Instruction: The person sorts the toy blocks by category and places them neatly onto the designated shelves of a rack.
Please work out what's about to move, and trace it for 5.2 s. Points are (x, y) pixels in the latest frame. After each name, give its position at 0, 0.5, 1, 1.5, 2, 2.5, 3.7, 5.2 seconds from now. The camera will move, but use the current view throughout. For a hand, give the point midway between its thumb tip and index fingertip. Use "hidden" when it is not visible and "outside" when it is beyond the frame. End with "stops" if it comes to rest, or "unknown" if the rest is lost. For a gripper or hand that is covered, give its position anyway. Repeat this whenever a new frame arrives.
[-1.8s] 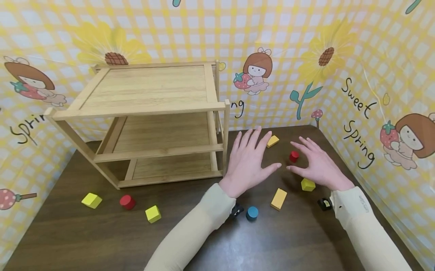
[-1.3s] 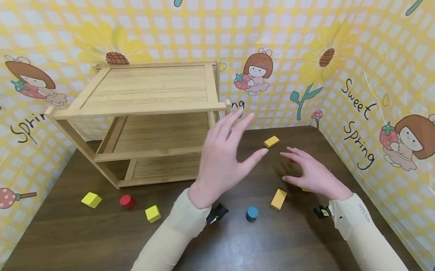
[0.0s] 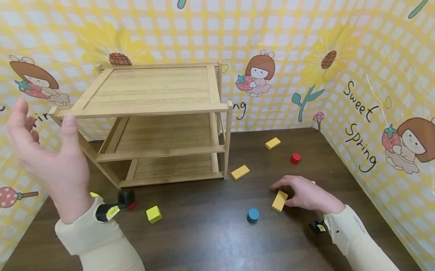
yellow-orange rectangular block: (279, 200) (279, 200) (279, 200) (280, 201) (280, 202) (278, 203) (268, 194) (238, 185)
left hand: (45, 109) (54, 119) (69, 121) (65, 121) (72, 124) stops
right hand: (271, 193) (270, 195) (271, 199) (270, 199) (271, 201) (270, 203) (260, 194) (231, 188)

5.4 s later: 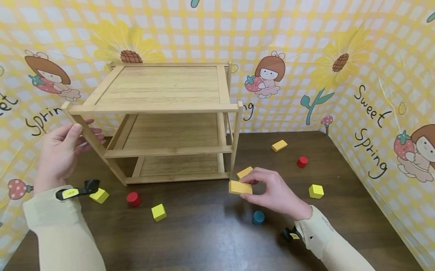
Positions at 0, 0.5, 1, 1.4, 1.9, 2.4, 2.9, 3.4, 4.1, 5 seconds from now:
yellow-orange rectangular block: (241, 188) (228, 187) (215, 177) (202, 172) (182, 162) (168, 148) (155, 127) (137, 104) (119, 88) (122, 96)
right hand: (233, 189) (221, 188) (208, 178) (195, 172) (178, 162) (164, 149) (153, 129) (135, 107) (118, 90) (121, 99)

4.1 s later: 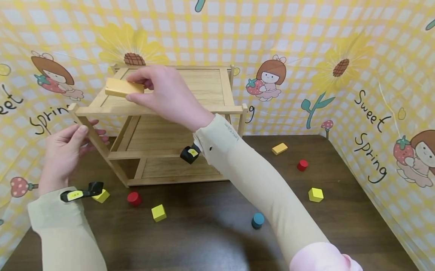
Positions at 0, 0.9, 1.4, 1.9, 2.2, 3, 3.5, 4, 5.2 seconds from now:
yellow-orange rectangular block: (124, 89) (126, 97) stops
right hand: (122, 91) (125, 99) (121, 92) (117, 80) (119, 79) (138, 91) (145, 100) (152, 115) (213, 150)

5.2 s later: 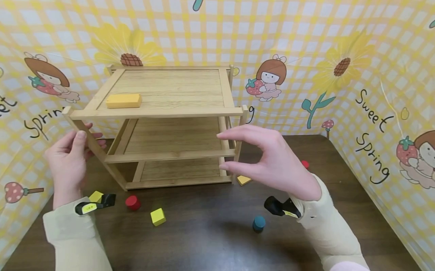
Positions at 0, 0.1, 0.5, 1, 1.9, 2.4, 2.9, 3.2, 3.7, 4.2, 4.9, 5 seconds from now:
right hand: (212, 153) (217, 156) (226, 164) (233, 165) (240, 164) (241, 167) (242, 167) (243, 168) (242, 169) (242, 169) (242, 173) unknown

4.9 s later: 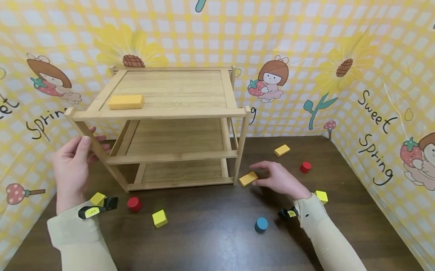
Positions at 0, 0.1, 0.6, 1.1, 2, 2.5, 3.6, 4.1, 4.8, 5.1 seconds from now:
yellow-orange rectangular block: (248, 179) (248, 179) (248, 179) (249, 179) (249, 178) (252, 172) (258, 157) (258, 152) (250, 152) (242, 153)

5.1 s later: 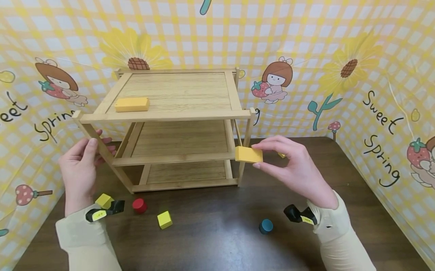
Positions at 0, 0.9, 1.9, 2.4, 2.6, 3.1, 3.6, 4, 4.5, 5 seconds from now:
yellow-orange rectangular block: (249, 155) (216, 155) (196, 127) (190, 105) (185, 99) (179, 94) (172, 94) (172, 100) (173, 103) (173, 105)
right hand: (246, 158) (215, 157) (195, 130) (189, 108) (185, 102) (178, 96) (171, 95) (169, 101) (170, 104) (171, 104)

